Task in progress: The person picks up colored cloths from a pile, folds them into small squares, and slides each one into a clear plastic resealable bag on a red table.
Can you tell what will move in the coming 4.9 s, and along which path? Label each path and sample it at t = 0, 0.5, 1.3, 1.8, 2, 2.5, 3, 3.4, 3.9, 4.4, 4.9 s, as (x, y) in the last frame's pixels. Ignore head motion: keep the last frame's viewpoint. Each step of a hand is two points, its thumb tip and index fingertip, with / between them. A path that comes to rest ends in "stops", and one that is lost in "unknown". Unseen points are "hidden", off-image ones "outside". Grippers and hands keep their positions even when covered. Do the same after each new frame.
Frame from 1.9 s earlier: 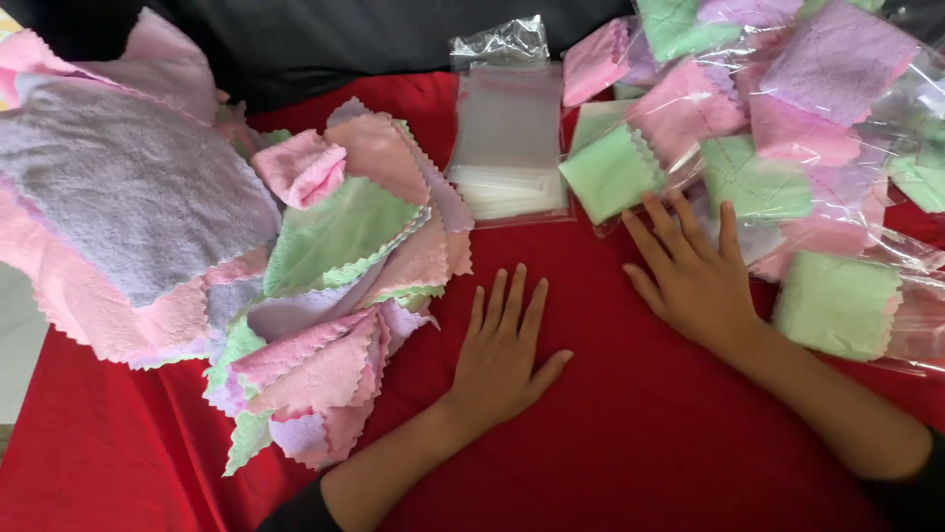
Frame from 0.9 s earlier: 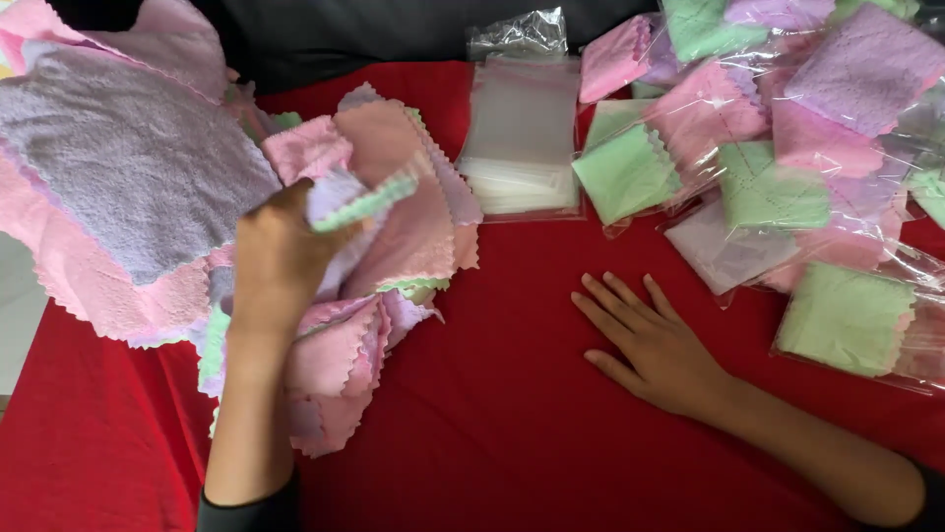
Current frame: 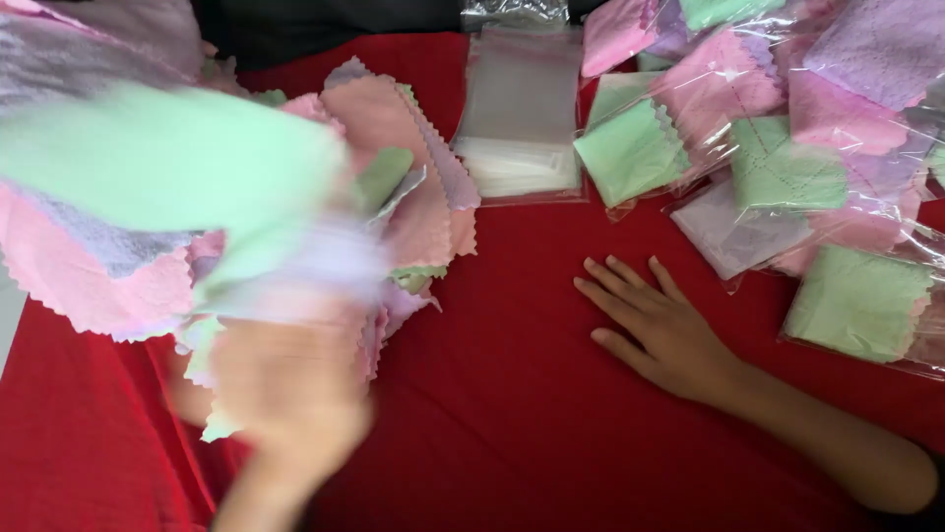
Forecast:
green and lavender cloth: (207, 177) (544, 343) (583, 316) (579, 340) (580, 346) (579, 345) (578, 346) (581, 345) (575, 344) (596, 342) (596, 342)
left hand: (324, 313)/(302, 326) (625, 427)/(638, 433) (471, 380)/(500, 378) (462, 419)/(489, 412) (518, 433)/(496, 399) (548, 354)/(535, 283) (473, 333)/(436, 334) (455, 319)/(472, 278) (489, 340)/(538, 270) (603, 346)/(623, 295) (584, 370)/(613, 350)
right hand: (596, 337)/(575, 280) (634, 295)/(604, 300) (645, 430)/(653, 406) (686, 433)/(694, 434) (673, 455)/(682, 439) (603, 345)/(595, 279) (603, 346)/(597, 277) (609, 353)/(605, 275) (620, 326)/(620, 256) (646, 286)/(641, 239) (644, 288)/(635, 258)

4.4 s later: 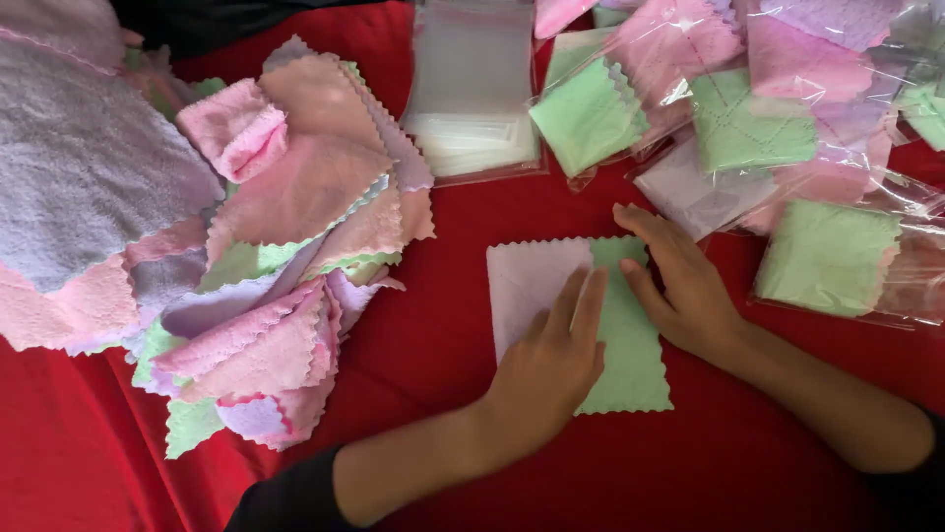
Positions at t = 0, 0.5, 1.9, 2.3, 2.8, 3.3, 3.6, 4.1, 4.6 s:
green and lavender cloth: (576, 325) (577, 325) (577, 329) (583, 332) (584, 330) (568, 333) (571, 331) (566, 330) (532, 322)
left hand: (583, 328)/(599, 276) (566, 354)/(594, 331) (530, 307)/(555, 260) (571, 346)/(517, 249) (538, 311)/(508, 254) (559, 331)/(525, 271) (598, 426)/(615, 348) (552, 354)/(572, 304) (521, 241)/(517, 231)
right hand: (625, 263)/(618, 214) (624, 266)/(613, 234) (576, 327)/(565, 263) (570, 332)/(572, 256) (577, 331)/(579, 250) (635, 311)/(691, 320) (633, 315)/(671, 334) (617, 313)/(640, 331) (525, 341)/(515, 322)

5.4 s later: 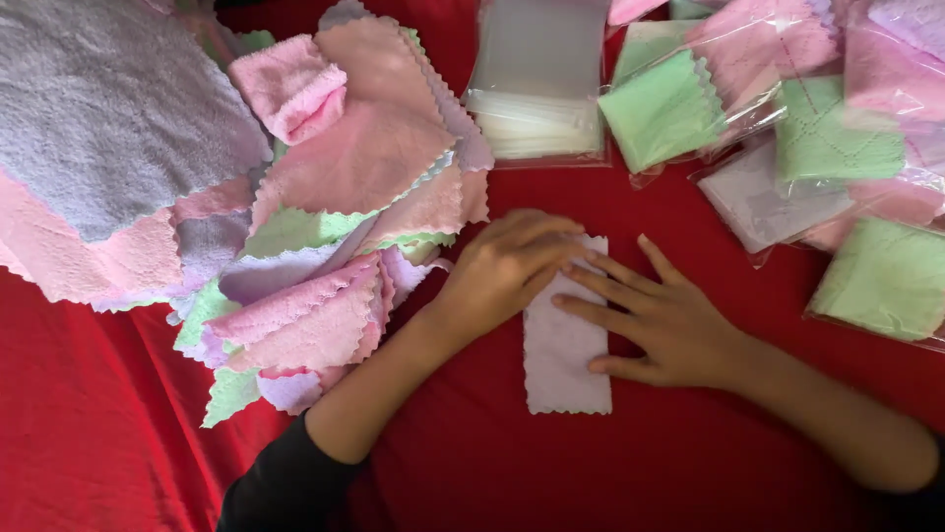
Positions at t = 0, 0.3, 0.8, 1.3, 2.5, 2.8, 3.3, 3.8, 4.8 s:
green and lavender cloth: (567, 325) (569, 325) (568, 323) (592, 330) (600, 301) (604, 304) (607, 303) (602, 301) (590, 296)
clear plastic resealable bag: hidden hidden hidden hidden hidden hidden (547, 65) (550, 271) (546, 299)
left hand: (560, 254)/(584, 251) (557, 262)/(579, 254) (552, 252)/(576, 257) (560, 331)/(582, 339) (604, 332)/(619, 265) (609, 333)/(628, 272) (614, 346)/(623, 269) (532, 218)/(521, 203) (627, 380)/(624, 291)
right hand: (589, 368)/(560, 302) (600, 370)/(569, 319) (626, 404)/(595, 393) (630, 370)/(613, 357) (636, 291)/(641, 299) (623, 189)/(601, 176) (597, 125)/(598, 131) (610, 330)/(585, 334) (616, 282)/(598, 244)

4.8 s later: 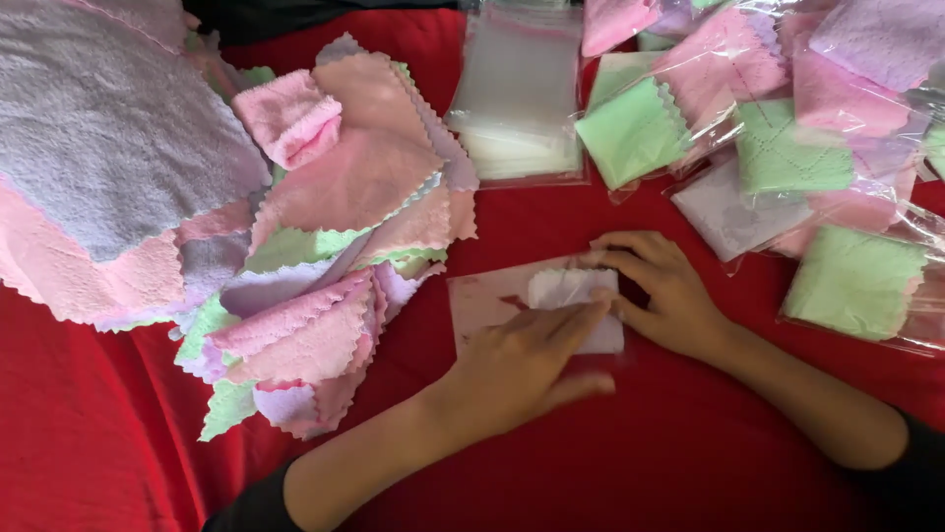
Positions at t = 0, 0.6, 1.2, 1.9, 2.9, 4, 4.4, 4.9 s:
green and lavender cloth: (577, 309) (580, 311) (596, 313) (760, 220) (633, 301) (628, 300) (601, 266) (598, 292)
clear plastic resealable bag: (532, 310) (546, 364) (578, 361) (588, 335) (559, 349) (554, 295) (541, 244) (570, 278)
left hand: (611, 385)/(604, 301) (533, 357)/(547, 340) (579, 352)/(601, 353) (570, 328)/(596, 312) (558, 291)/(581, 275) (526, 262)/(560, 239) (570, 296)/(566, 256) (621, 369)/(610, 301)
right hand: (601, 294)/(582, 259) (597, 292)/(584, 260) (617, 311)/(622, 278) (772, 235)/(791, 177) (641, 316)/(626, 244) (626, 283)/(618, 264) (617, 276)/(603, 265) (612, 303)/(613, 279)

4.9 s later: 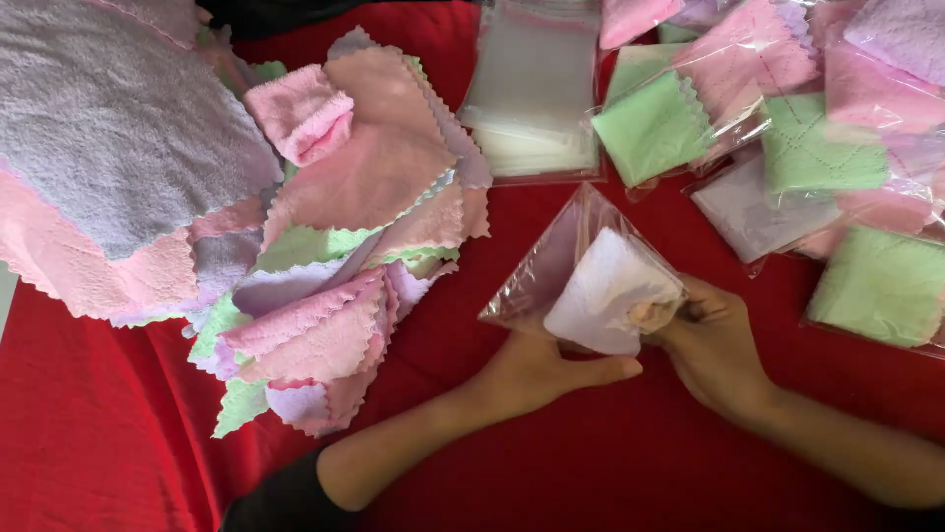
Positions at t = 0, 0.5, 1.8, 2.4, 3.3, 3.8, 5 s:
green and lavender cloth: (611, 291) (600, 275) (569, 324) (609, 304) (597, 321) (604, 325) (642, 324)
clear plastic resealable bag: (582, 276) (587, 266) (582, 308) (632, 273) (586, 291) (595, 295) (635, 301)
left hand: (634, 372)/(623, 301) (632, 356)/(629, 308) (566, 287)/(568, 280) (586, 295)/(584, 280) (593, 327)/(590, 259) (595, 327)/(580, 261) (606, 359)/(610, 272)
right hand: (624, 302)/(627, 278) (639, 309)/(635, 296) (697, 269)/(691, 243) (654, 290)/(642, 278) (605, 318)/(604, 242) (616, 310)/(593, 249) (652, 280)/(651, 286)

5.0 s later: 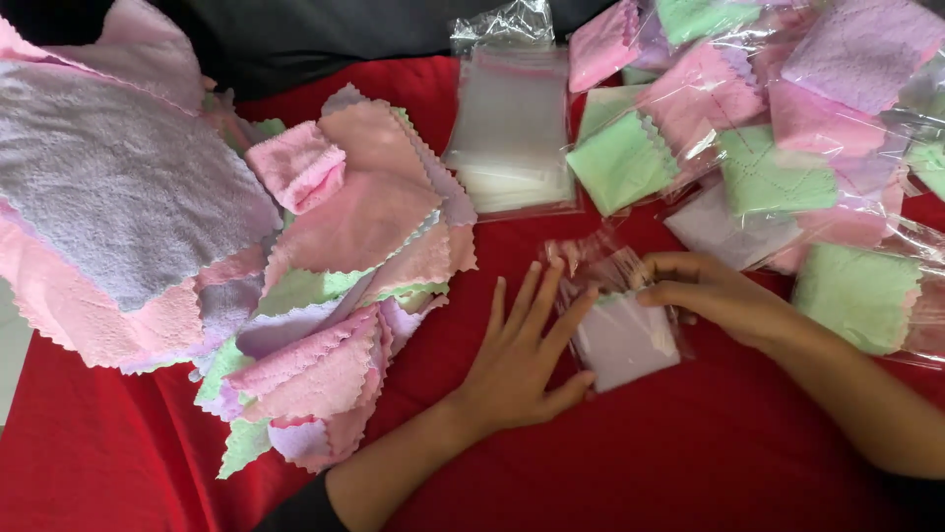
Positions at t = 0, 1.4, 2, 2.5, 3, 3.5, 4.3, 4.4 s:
green and lavender cloth: (626, 337) (707, 84) stops
clear plastic resealable bag: (617, 315) (719, 87) stops
pink and green cloth: (351, 225) (351, 225) (350, 217) (276, 198) (589, 331) (614, 373) (602, 345) (601, 353)
left hand: (597, 373)/(593, 290) (553, 315)/(544, 268) (392, 251)/(370, 244) (184, 188)/(231, 154) (649, 431)/(643, 395) (515, 300)/(519, 273) (541, 418)/(535, 422) (499, 423)/(497, 448)
right hand: (637, 295)/(637, 301) (590, 356)/(574, 297) (585, 359)/(566, 300) (585, 370)/(565, 304) (684, 256)/(675, 281) (657, 319)/(681, 322) (651, 470)/(657, 424) (646, 454)/(650, 441)

